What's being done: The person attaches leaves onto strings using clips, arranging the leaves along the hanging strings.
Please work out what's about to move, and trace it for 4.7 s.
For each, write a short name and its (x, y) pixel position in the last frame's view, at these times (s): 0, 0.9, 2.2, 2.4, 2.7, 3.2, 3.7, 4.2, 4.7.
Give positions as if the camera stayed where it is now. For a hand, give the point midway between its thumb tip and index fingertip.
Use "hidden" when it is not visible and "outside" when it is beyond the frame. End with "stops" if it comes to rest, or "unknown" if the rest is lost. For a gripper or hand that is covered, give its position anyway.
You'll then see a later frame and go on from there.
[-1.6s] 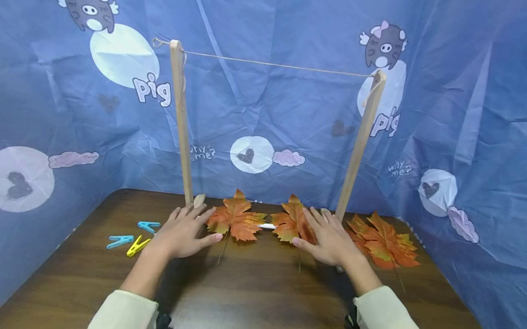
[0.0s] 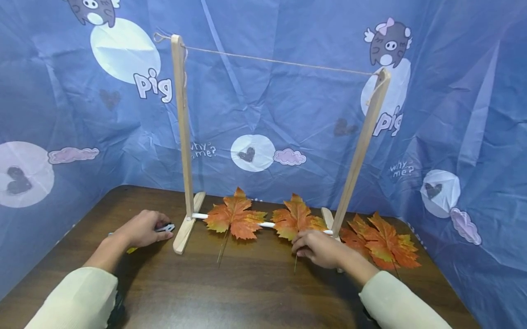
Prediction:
orange maple leaf: (296, 221) (311, 200) (320, 173) (318, 173) (316, 161) (320, 150) (325, 150) stops
clear plastic clip: (166, 228) (175, 213) (233, 162) (245, 145) (267, 117) (301, 75) (342, 53) (352, 58) (350, 61)
left hand: (174, 227) (181, 213) (237, 167) (249, 148) (272, 122) (309, 74) (348, 50) (359, 48) (358, 49)
right hand: (290, 248) (299, 200) (320, 144) (321, 136) (325, 123) (328, 109) (332, 105) stops

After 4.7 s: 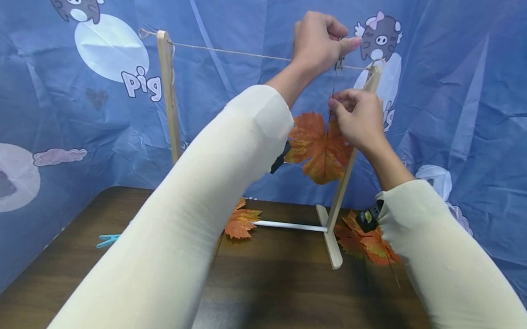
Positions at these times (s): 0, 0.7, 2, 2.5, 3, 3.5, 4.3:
orange maple leaf: (319, 146) (322, 140) (313, 133) stops
orange maple leaf: (240, 220) (240, 220) (240, 220) (240, 220) (240, 220) (240, 220) (217, 211)
clear plastic clip: (340, 57) (340, 72) stops
left hand: (347, 44) (346, 55) (291, 76) (225, 133) (165, 191) (146, 223) (148, 238)
right hand: (323, 104) (327, 96) (298, 116) (249, 172) (214, 225) (212, 243) (211, 240)

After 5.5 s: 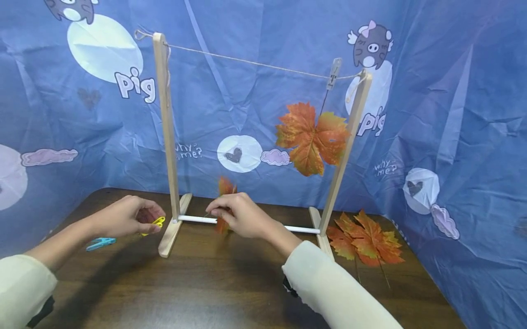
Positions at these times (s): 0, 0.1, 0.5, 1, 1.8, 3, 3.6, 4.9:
orange maple leaf: (225, 203) (226, 201) (233, 201) (262, 182) (278, 156) (283, 145) (285, 145) (274, 216)
yellow plastic clip: (154, 225) (157, 220) (168, 197) (187, 182) (232, 102) (300, 54) (298, 71) (293, 84)
left hand: (165, 222) (167, 217) (177, 194) (195, 177) (235, 99) (298, 50) (298, 67) (295, 67)
right hand: (211, 210) (213, 203) (230, 175) (253, 149) (278, 115) (288, 100) (288, 100) (284, 104)

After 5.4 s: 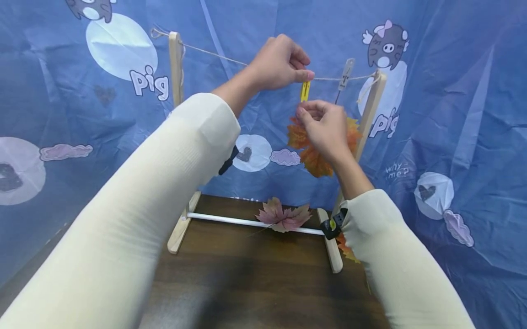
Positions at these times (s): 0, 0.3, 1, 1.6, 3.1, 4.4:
orange maple leaf: (283, 216) (283, 216) (283, 216) (285, 214) (284, 183) (294, 156)
yellow plastic clip: (306, 90) (306, 88) (307, 85) (298, 92) (278, 89) (302, 60)
left hand: (307, 73) (304, 71) (302, 102) (293, 109) (277, 90) (306, 51)
right hand: (293, 111) (292, 118) (277, 157) (258, 212) (275, 151) (292, 117)

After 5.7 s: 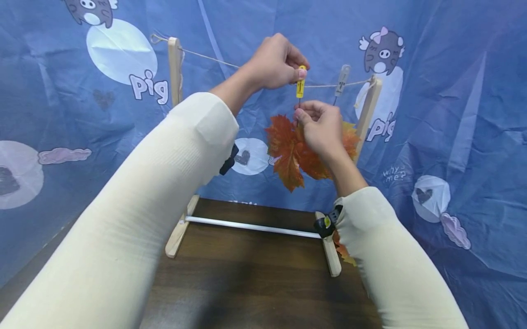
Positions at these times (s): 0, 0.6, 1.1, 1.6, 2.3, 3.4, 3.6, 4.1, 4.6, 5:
left hand: (303, 76) (304, 70) (268, 70) (206, 125) (172, 184) (159, 220) (159, 222) (158, 225) (159, 222) (161, 222)
right hand: (291, 112) (293, 109) (287, 115) (254, 153) (266, 202) (351, 260) (354, 265) (358, 259) (375, 259) (377, 259)

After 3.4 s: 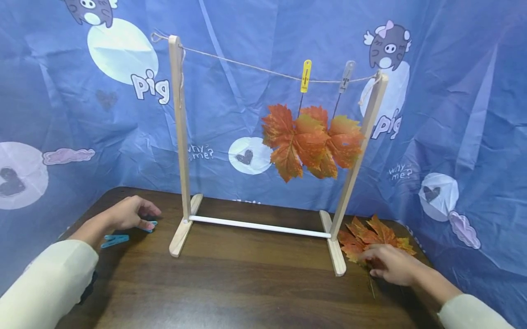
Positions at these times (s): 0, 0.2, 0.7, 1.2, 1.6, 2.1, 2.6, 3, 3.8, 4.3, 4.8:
orange maple leaf: (388, 238) (388, 238) (388, 238) (386, 242) (385, 243) (391, 243) (379, 248) (353, 241) (298, 225) (264, 184) (263, 164)
blue plastic clip: (150, 225) (150, 224) (149, 223) (151, 220) (152, 219) (153, 217) (160, 219) (185, 211) (237, 123) (266, 62) (274, 56)
left hand: (161, 220) (162, 222) (160, 225) (161, 223) (164, 222) (164, 218) (169, 220) (191, 210) (240, 121) (269, 59) (277, 49)
right hand: (356, 261) (359, 266) (363, 260) (381, 260) (382, 260) (385, 256) (365, 240) (341, 233) (290, 192) (262, 151) (263, 128)

